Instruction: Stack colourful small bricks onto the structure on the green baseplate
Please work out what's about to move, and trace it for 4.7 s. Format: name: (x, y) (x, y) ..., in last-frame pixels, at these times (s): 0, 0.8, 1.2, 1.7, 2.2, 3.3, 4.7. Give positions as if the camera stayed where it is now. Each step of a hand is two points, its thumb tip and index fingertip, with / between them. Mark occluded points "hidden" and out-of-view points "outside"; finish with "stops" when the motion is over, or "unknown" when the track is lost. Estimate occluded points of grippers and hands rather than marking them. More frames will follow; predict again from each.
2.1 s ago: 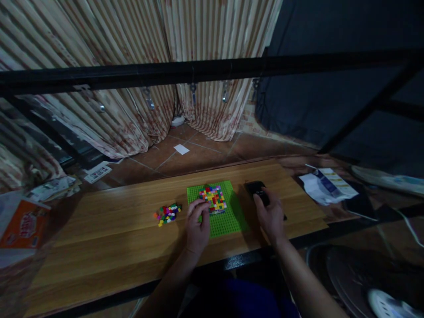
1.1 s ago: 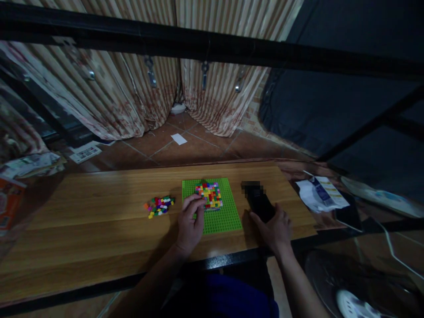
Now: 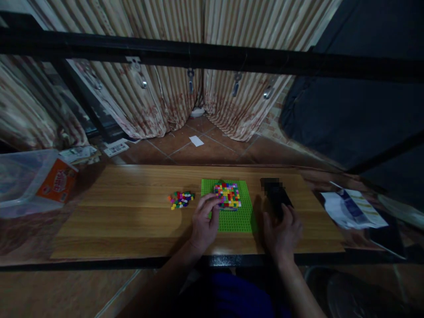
small pale brick: hidden hidden (185, 206) (205, 204) (222, 203) (222, 204) hidden
left hand: (217, 206)/(223, 202) (181, 210)/(183, 206) (184, 209)/(185, 207) (204, 205)/(207, 205) (220, 207)/(226, 204) (220, 207)/(224, 207) (186, 208)/(189, 203)
right hand: (266, 213)/(282, 204) (249, 212)/(249, 208) (249, 212)/(248, 208) stops

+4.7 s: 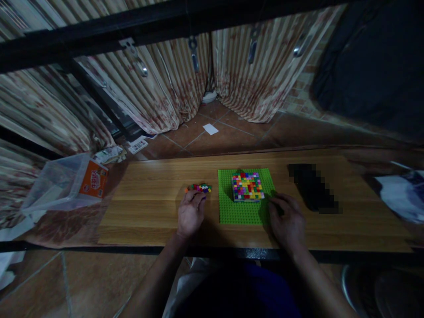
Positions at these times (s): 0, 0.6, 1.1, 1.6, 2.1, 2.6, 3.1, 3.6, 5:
small coloured brick: hidden hidden (212, 196) (235, 190) (237, 186) (236, 184) stops
left hand: (203, 199)/(206, 195) (207, 200)/(210, 201) (212, 203)/(217, 203) (229, 198)/(236, 193) (231, 198)/(237, 185) (231, 199)/(236, 185) (232, 199)/(237, 186) (232, 199)/(236, 186) (230, 195)/(231, 186)

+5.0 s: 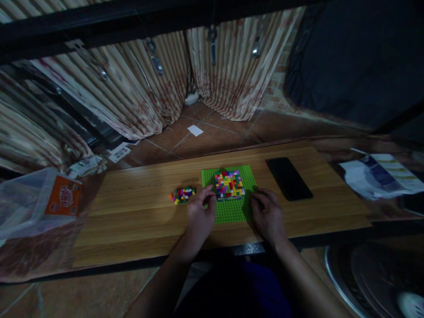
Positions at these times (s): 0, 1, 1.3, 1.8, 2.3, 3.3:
left hand: (213, 197)/(214, 187) (216, 191)/(216, 186) (219, 191)/(217, 185) (220, 189)/(217, 184) (222, 206)/(217, 192) (216, 188)/(215, 179)
right hand: (253, 199)/(249, 195) (253, 200)/(250, 196) (254, 200)/(250, 196) (253, 200)/(250, 196) (240, 174)/(237, 170) (241, 196)/(242, 191)

